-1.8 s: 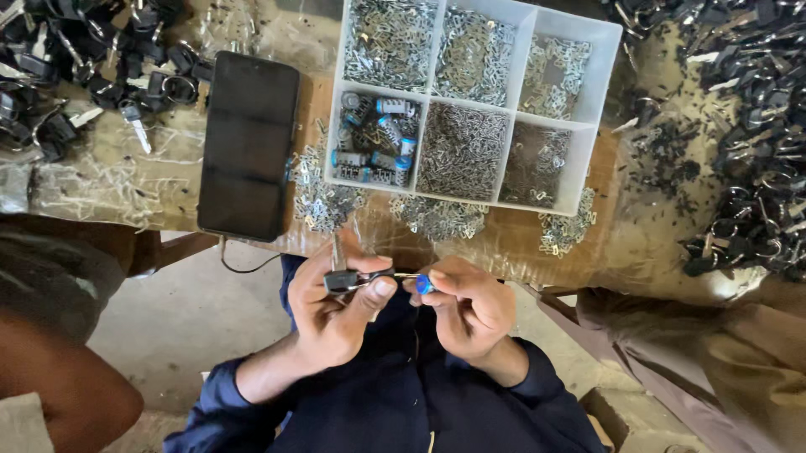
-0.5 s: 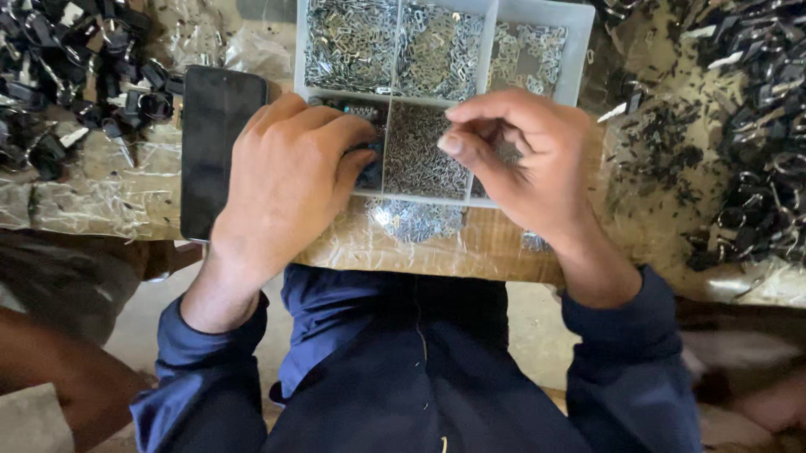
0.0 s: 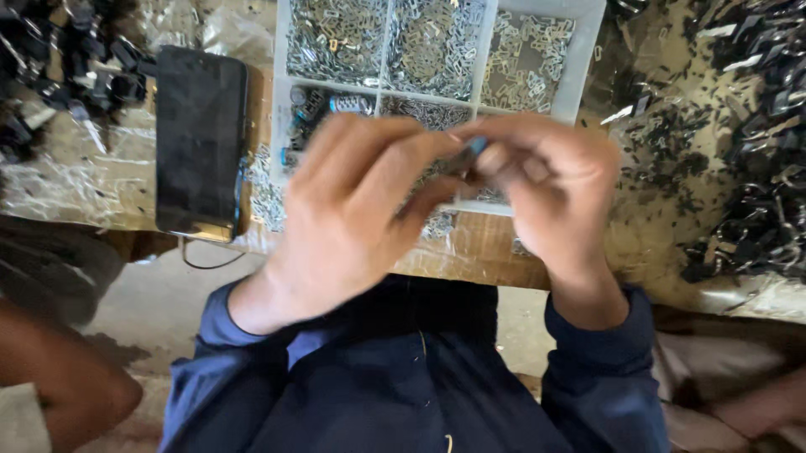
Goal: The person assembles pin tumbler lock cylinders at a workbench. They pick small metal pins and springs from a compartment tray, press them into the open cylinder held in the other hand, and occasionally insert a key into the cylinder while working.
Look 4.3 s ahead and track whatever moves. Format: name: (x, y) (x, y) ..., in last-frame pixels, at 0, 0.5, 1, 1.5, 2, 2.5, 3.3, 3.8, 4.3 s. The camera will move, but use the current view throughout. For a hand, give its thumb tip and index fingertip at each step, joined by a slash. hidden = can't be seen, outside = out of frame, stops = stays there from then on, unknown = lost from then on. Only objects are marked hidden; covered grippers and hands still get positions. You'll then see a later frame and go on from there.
blue-capped lock cylinder: (466, 155) (476, 148) (472, 154) (473, 153) (463, 164) (457, 163) (456, 165) (479, 140) (463, 158)
left hand: (462, 184)/(446, 137) (425, 160)/(419, 154) (432, 148)/(439, 129) (443, 162)/(439, 146) (436, 173)/(434, 156) (430, 183)/(423, 168) (428, 180)/(408, 169) (435, 158)/(430, 143) (446, 169)/(442, 151)
right hand: (490, 142)/(480, 124) (491, 144)/(485, 131) (457, 178)/(477, 124) (464, 172)/(485, 131) (459, 176)/(475, 149) (454, 176)/(468, 153) (455, 177)/(465, 149) (462, 165)/(491, 116) (461, 171)/(475, 141)

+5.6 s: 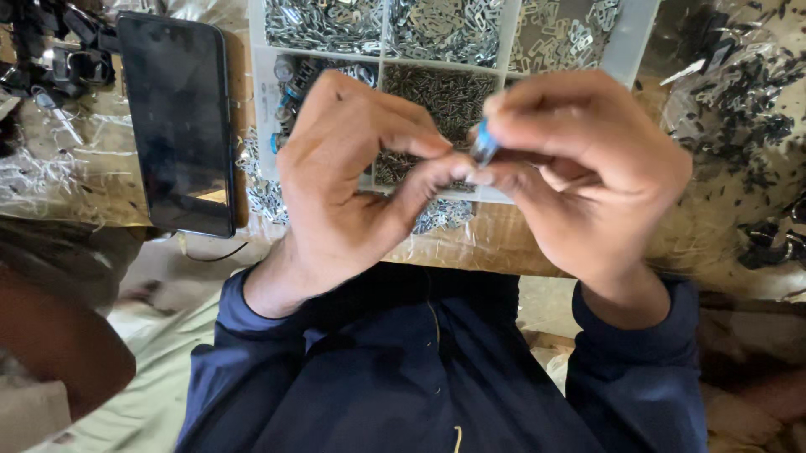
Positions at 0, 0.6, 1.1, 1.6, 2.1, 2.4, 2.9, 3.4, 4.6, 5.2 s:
blue-capped lock cylinder: (485, 142) (490, 133) (485, 146) (483, 145) (479, 147) (472, 150) (466, 152) (466, 151) (489, 125) (636, 301)
left hand: (473, 163)/(445, 141) (463, 147)/(462, 123) (461, 149)/(462, 132) (454, 161)/(454, 146) (445, 168)/(439, 154) (447, 166)/(442, 149) (440, 170)/(435, 153) (444, 176)/(431, 170) (392, 140)/(374, 147) (553, 216)/(564, 195)
right hand: (483, 135)/(494, 107) (490, 148)/(514, 106) (484, 163)/(511, 125) (477, 160)/(506, 123) (475, 165)/(496, 134) (474, 161)/(487, 145) (466, 163)/(479, 147) (469, 163)/(483, 143) (481, 141)/(505, 94) (605, 308)/(671, 295)

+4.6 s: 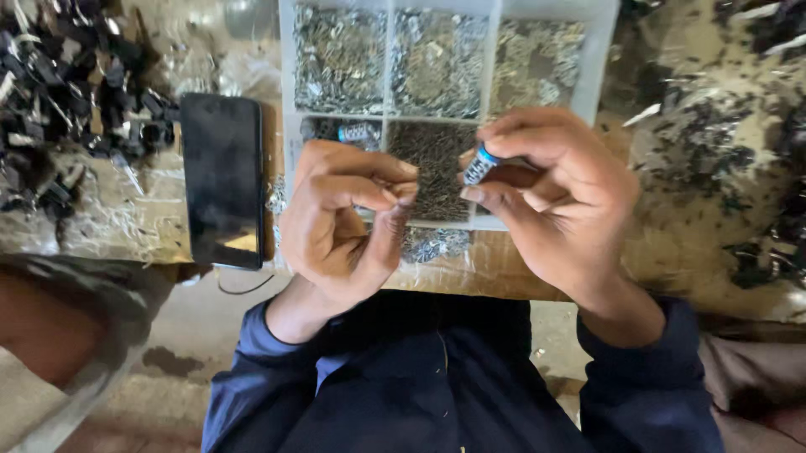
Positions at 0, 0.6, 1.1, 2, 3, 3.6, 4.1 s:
blue-capped lock cylinder: (480, 165) (641, 326) (518, 321) (628, 295) (466, 343) (459, 328) (459, 332)
left hand: (397, 180)/(381, 186) (544, 241)/(551, 222) (546, 147)/(593, 142) (425, 291)/(438, 288) (376, 271)/(351, 228) (368, 291)/(365, 282) (442, 329)/(447, 326)
right hand: (474, 179)/(490, 139) (613, 335)/(674, 318) (506, 335)/(535, 313) (603, 312)/(652, 289) (461, 364)/(472, 332) (453, 351)/(467, 309) (455, 355)/(465, 313)

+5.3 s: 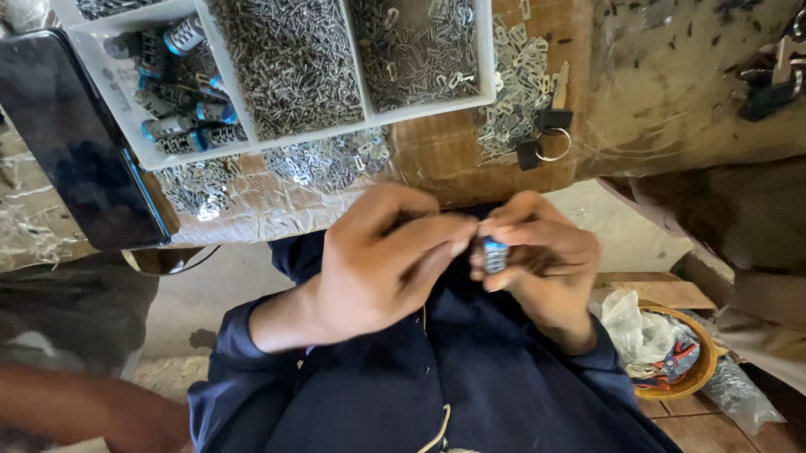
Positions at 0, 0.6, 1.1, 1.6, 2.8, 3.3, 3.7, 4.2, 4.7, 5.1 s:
blue-capped lock cylinder: (494, 255) (530, 269) (467, 244) (439, 236) (430, 248) (422, 240) (432, 254) (411, 259) (458, 268) (438, 256)
left hand: (460, 234)/(472, 205) (466, 217)/(473, 168) (345, 224)/(357, 203) (414, 259)/(408, 252) (351, 218)/(296, 172) (341, 263)/(322, 258) (400, 269)/(395, 256) (380, 294)/(388, 276) (389, 226)/(377, 191) (380, 232)/(373, 206)
right hand: (486, 276)/(496, 233) (516, 285)/(535, 248) (459, 268)/(477, 220) (437, 265)/(445, 222) (434, 278)/(434, 232) (425, 272)/(423, 221) (431, 279)/(428, 232) (415, 289)/(409, 251) (456, 288)/(459, 247) (433, 277)/(436, 237)

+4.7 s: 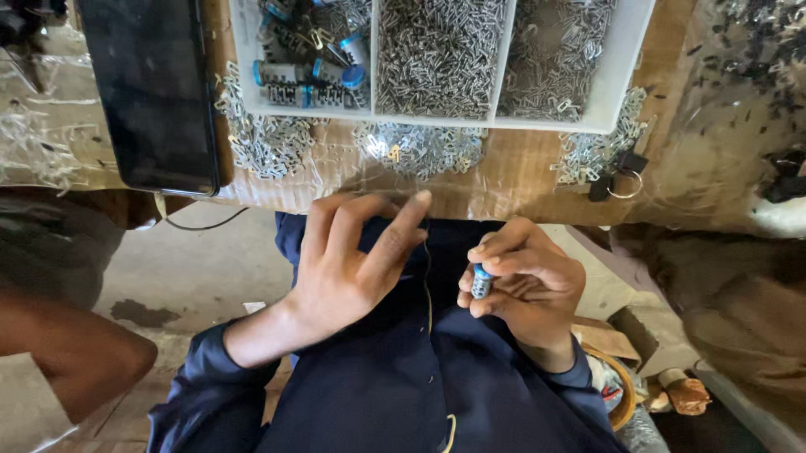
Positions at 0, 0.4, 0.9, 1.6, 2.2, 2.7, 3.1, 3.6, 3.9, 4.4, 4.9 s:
blue-capped lock cylinder: (481, 281) (462, 266) (457, 264) (497, 256) (528, 258) (518, 262) (482, 269) (468, 269) (463, 263) (489, 274) (475, 264)
thin cable: (427, 287) (427, 287) (427, 287) (427, 287) (427, 287) (427, 287) (427, 287) (427, 287) (403, 252) (423, 249) (424, 314)
left hand: (417, 228)/(422, 190) (407, 231)/(415, 204) (399, 219)/(422, 197) (366, 250)/(362, 251) (360, 208)/(355, 199) (402, 153)/(400, 130) (407, 171)/(411, 143) (383, 188)/(382, 157) (365, 250)/(371, 240) (403, 257)/(400, 253) (407, 222)/(423, 205)
right hand: (474, 300)/(488, 261) (451, 286)/(466, 247) (448, 286)/(463, 245) (483, 276)/(507, 233) (511, 275)/(545, 242) (499, 281)/(530, 251) (470, 287)/(493, 257) (455, 288)/(477, 251) (454, 284)/(474, 242) (476, 292)/(500, 253) (462, 285)/(484, 241)

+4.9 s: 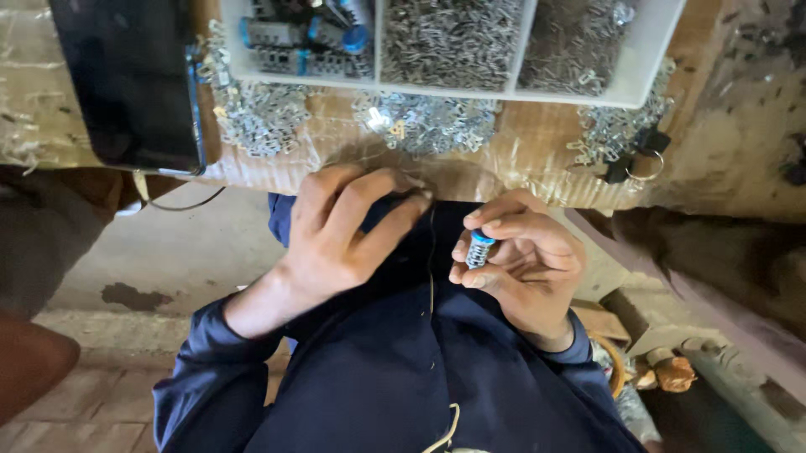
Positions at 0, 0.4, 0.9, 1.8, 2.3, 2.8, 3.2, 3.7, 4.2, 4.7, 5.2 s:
blue-capped lock cylinder: (479, 249) (456, 246) (463, 269) (472, 243) (552, 258) (470, 239) (455, 229) (479, 225) (587, 239) (653, 215) (485, 178)
black-headed keys on a ring: (639, 155) (639, 155) (639, 155) (639, 155) (639, 155) (639, 155) (639, 155) (639, 155) (639, 155) (645, 211) (397, 272)
left hand: (408, 205)/(425, 187) (436, 264)/(439, 258) (440, 261)/(442, 232) (446, 267)/(469, 265) (511, 198)/(536, 152) (434, 255)/(437, 248) (433, 245)/(440, 237) (453, 246)/(461, 242) (531, 233)/(572, 202) (615, 205)/(631, 175) (395, 248)/(398, 235)
right hand: (464, 271)/(489, 225) (450, 272)/(460, 230) (458, 294)/(465, 250) (460, 274)/(475, 234) (535, 273)/(568, 240) (459, 262)/(484, 221) (437, 253)/(458, 214) (460, 254)/(487, 214) (620, 238)/(613, 228) (671, 227)/(682, 217) (499, 188)/(494, 178)

